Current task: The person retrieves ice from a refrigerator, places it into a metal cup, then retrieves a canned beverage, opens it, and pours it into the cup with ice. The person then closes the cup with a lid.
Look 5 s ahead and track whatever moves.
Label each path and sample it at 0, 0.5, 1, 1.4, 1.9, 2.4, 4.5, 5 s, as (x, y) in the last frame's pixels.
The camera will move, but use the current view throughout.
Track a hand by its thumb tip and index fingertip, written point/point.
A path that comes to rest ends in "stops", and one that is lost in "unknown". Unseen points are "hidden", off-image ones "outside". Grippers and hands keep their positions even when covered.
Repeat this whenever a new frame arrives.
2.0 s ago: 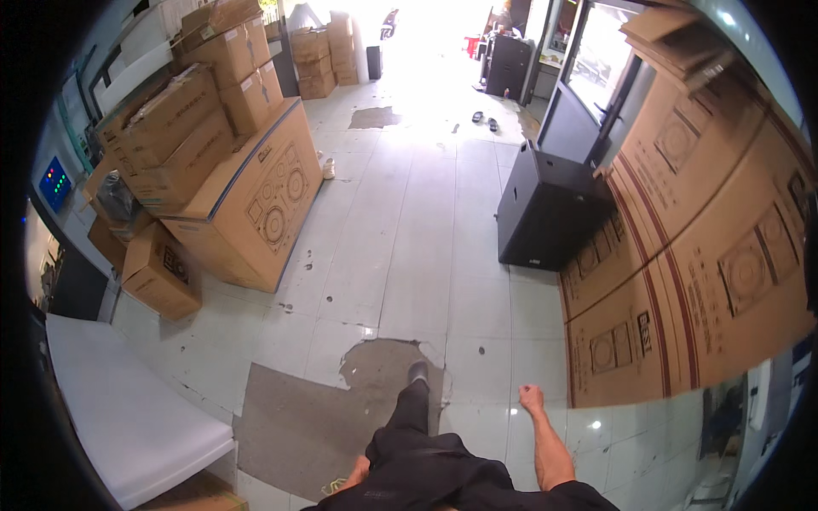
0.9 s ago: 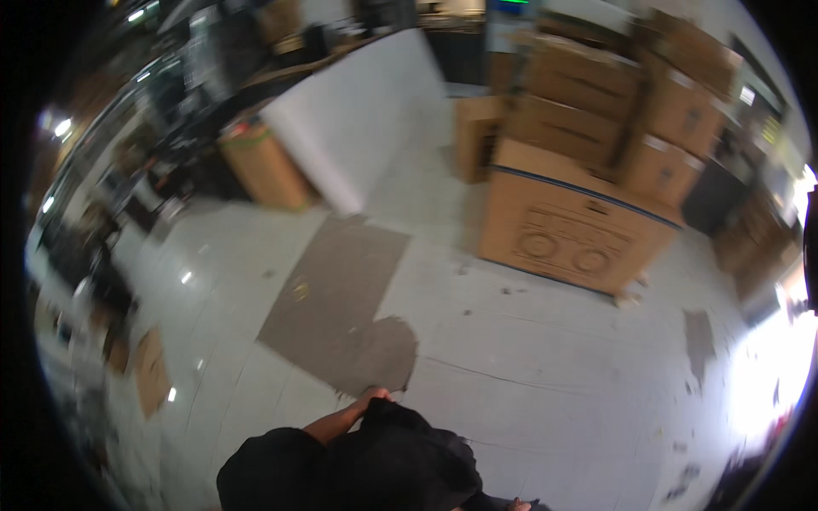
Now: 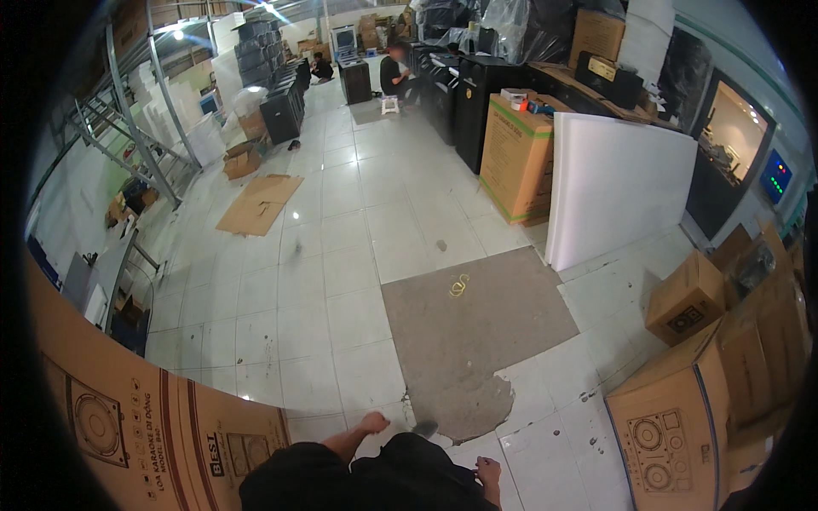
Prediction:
left hand: (389, 423)/(381, 430) (413, 428)/(407, 430) (407, 414)/(403, 417) (409, 428)/(404, 432) (401, 421)/(393, 427) (475, 427)/(465, 425) unknown
right hand: (480, 458)/(477, 462) (502, 495)/(500, 498) (490, 496)/(490, 497) (489, 494)/(491, 497) (487, 503)/(481, 507) outside unknown

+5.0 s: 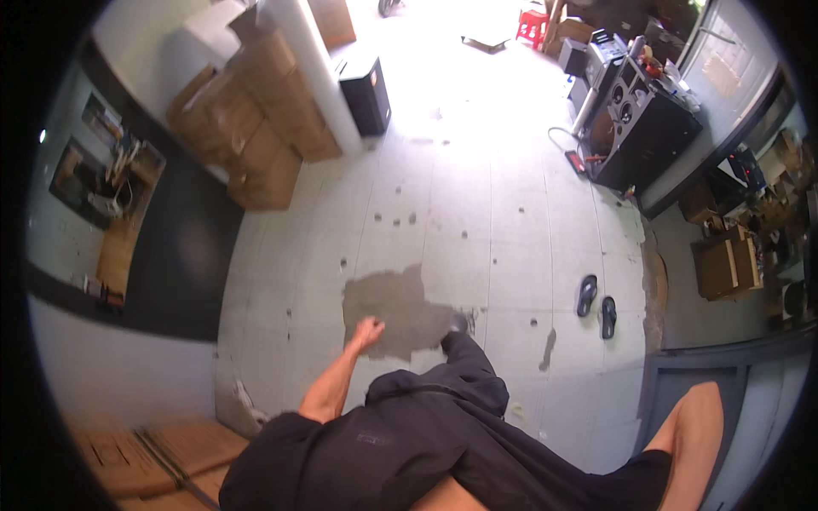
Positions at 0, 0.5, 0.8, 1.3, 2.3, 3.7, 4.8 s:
left hand: (384, 326)/(380, 326) (389, 279)/(383, 288) (411, 159)/(407, 165) (441, 107)/(439, 112) (494, 34)/(492, 38) (582, 35)/(579, 36) (642, 60)/(639, 61)

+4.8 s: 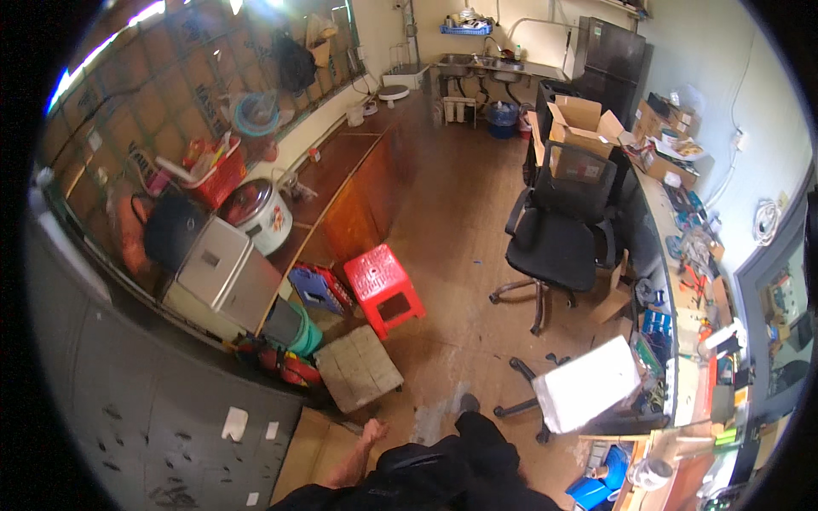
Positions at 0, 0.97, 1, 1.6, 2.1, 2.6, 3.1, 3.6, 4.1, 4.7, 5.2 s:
left hand: (389, 426)/(386, 427) (404, 223)/(403, 230) (407, 219)/(406, 227) (425, 189)/(422, 196) (442, 128)/(444, 131) (490, 114)/(488, 117) (524, 99)/(521, 101) (546, 88)/(547, 91) (572, 71)/(574, 70) (582, 63)/(582, 59) (581, 69)/(584, 64)
right hand: (508, 467)/(508, 473) (507, 287)/(508, 294) (506, 282)/(507, 289) (504, 167)/(505, 170) (508, 171)/(508, 173) (515, 127)/(516, 132) (542, 96)/(542, 102) (580, 69)/(590, 69) (583, 66)/(595, 64) stops

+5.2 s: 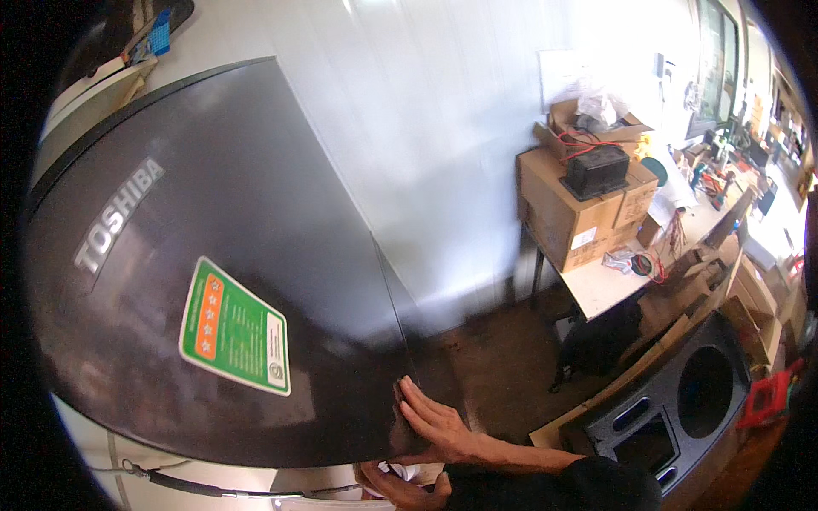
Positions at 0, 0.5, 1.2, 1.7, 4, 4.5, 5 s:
dark gray freezer door: (230, 281) (448, 212) (443, 202) (444, 210) (322, 191) stops
clear plastic ice bin: hidden hidden (158, 327) (158, 327) (158, 327) (158, 327) (183, 329)
left hand: (437, 466)/(355, 456) (499, 451)/(475, 425) (320, 467)/(261, 484) (333, 469)/(278, 490) (338, 472)/(285, 478) (323, 458)/(273, 462) (333, 464)/(283, 470)
right hand: (395, 461)/(396, 402) (503, 389)/(522, 355) (587, 292)/(590, 275) (591, 266)/(604, 257) (539, 331)/(564, 290) (176, 321)/(184, 338) (217, 318)/(225, 337)

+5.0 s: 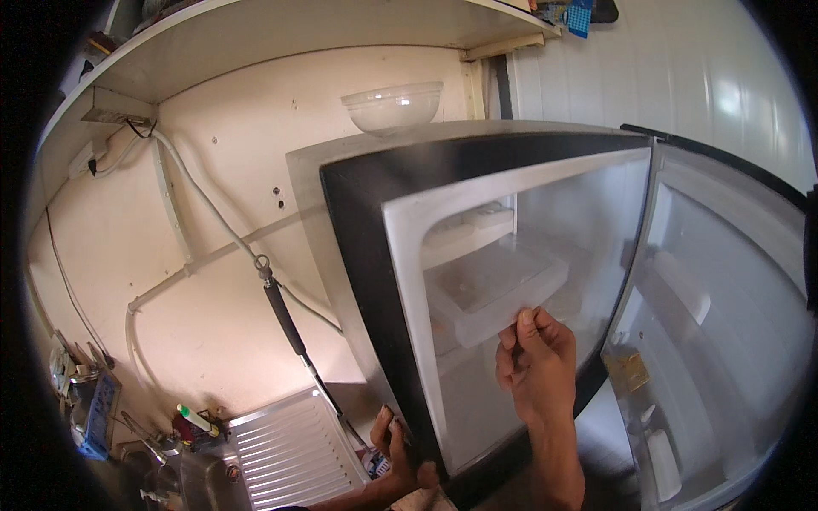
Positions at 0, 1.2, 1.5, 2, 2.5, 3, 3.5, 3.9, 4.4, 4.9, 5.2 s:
dark gray freezer door: (706, 326) (706, 326) (706, 326) (706, 326) (706, 326) (706, 326) (706, 326) (706, 326) (736, 406) (718, 452) (640, 448)
clear plastic ice bin: (496, 287) (519, 304) (520, 315) (549, 336) (629, 435) (583, 479) (553, 510) outside outside outside outside
left hand: (425, 463)/(390, 423) (433, 467)/(399, 431) (424, 465)/(392, 426) (423, 458)/(389, 426) (438, 470)/(398, 429) outside/(514, 486) outside/(516, 510) outside outside outside outside
right hand: (525, 308)/(512, 326) (588, 314)/(574, 344) (590, 330)/(576, 358) (651, 412)/(663, 362) (662, 494)/(663, 479) outside outside unknown

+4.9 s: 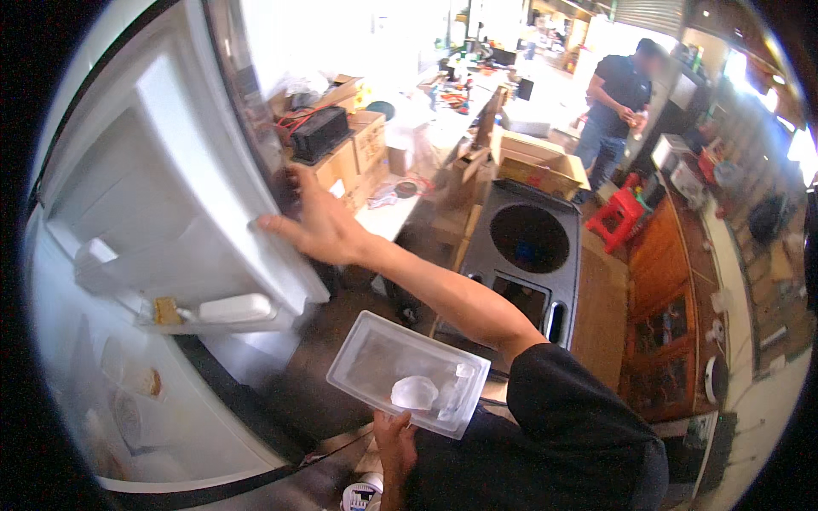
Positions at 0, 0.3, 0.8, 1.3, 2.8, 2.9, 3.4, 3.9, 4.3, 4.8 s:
dark gray freezer door: (179, 204) (150, 304) (564, 418) (654, 317) (654, 317) (654, 317) (654, 317) (654, 317) hidden hidden
clear plastic ice bin: (409, 373) (446, 392) (474, 406) (522, 359) (587, 339) (588, 339) (589, 340) (578, 351) (573, 354) (580, 356)
left hand: (408, 416)/(393, 395) (437, 422)/(426, 396) (453, 426)/(443, 401) (508, 394)/(498, 368) (577, 360)/(563, 339) (576, 361)/(563, 339) (572, 366)/(567, 341) (538, 307)/(549, 309) (564, 295)/(560, 311) (590, 310)/(570, 327)
right hand: (264, 224)/(295, 166) (252, 373)/(254, 289) (507, 399)/(517, 313) (637, 332)/(641, 328) (527, 488)/(527, 493) (521, 489)/(522, 493) (609, 405)/(595, 402) (609, 395)/(601, 391) (608, 391)/(597, 391) (603, 398)/(587, 403)

